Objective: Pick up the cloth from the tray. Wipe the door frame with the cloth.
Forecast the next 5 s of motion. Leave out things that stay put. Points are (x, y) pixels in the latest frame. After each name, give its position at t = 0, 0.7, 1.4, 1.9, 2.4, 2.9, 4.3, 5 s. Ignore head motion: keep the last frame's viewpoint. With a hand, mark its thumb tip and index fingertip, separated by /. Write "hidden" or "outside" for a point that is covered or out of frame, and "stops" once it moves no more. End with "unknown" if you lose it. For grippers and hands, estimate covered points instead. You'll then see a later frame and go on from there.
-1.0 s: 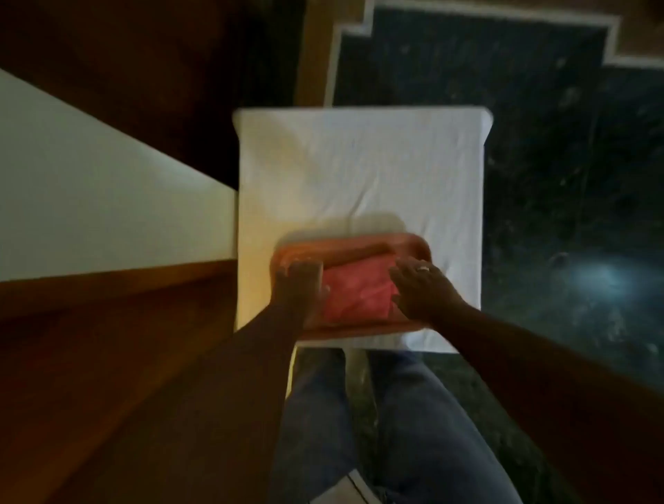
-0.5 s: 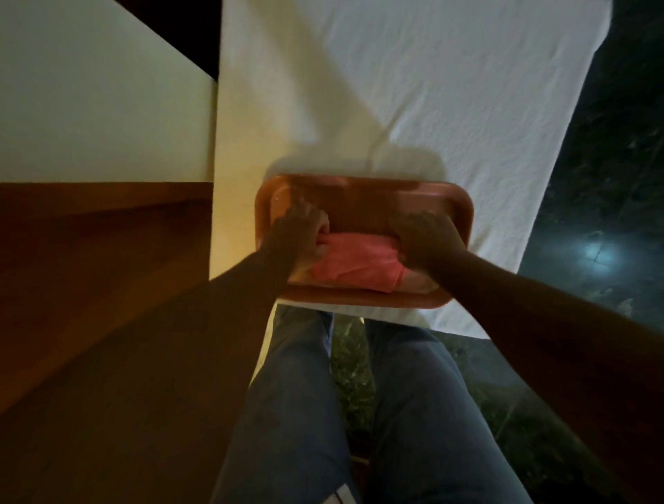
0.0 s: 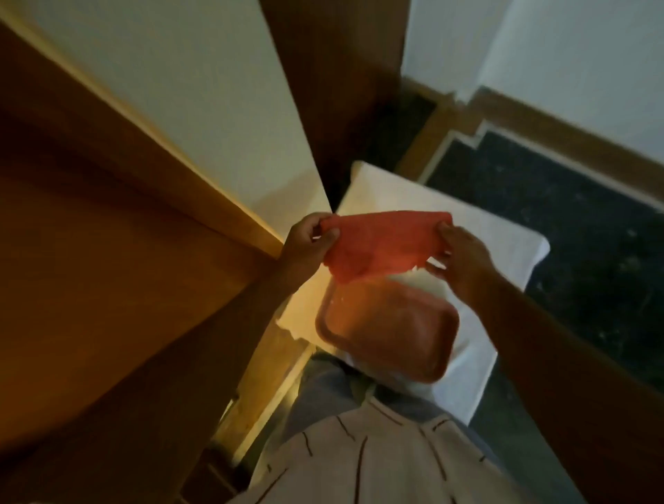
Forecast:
red cloth: (384, 243) hidden hidden hidden outside hidden hidden hidden

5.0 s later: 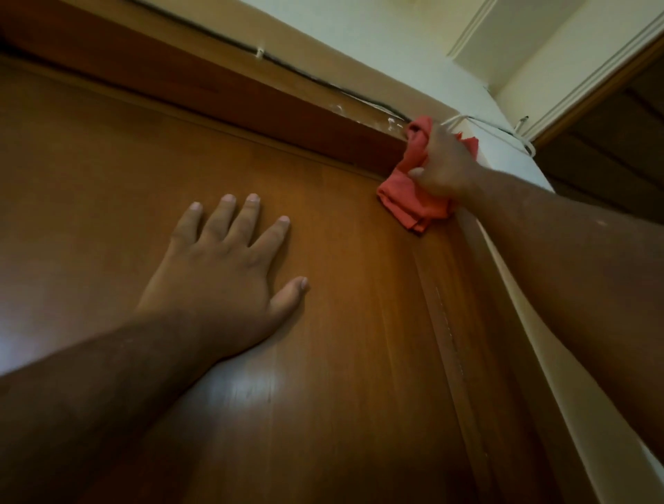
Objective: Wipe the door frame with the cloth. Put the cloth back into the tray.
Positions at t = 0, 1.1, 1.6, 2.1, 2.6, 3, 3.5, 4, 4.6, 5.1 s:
red cloth: (420, 179) (246, 110) (335, 134) (434, 183) outside outside outside hidden hidden hidden
left hand: (302, 276)/(278, 216) (89, 273)/(61, 169) (74, 265)/(62, 172) (224, 334)/(156, 252) outside/(360, 503) outside/(360, 502) outside outside unknown
right hand: (412, 171)/(422, 140) (206, 85)/(218, 38) (320, 147)/(330, 103) (440, 191)/(449, 138) outside/(568, 496) outside outside unknown

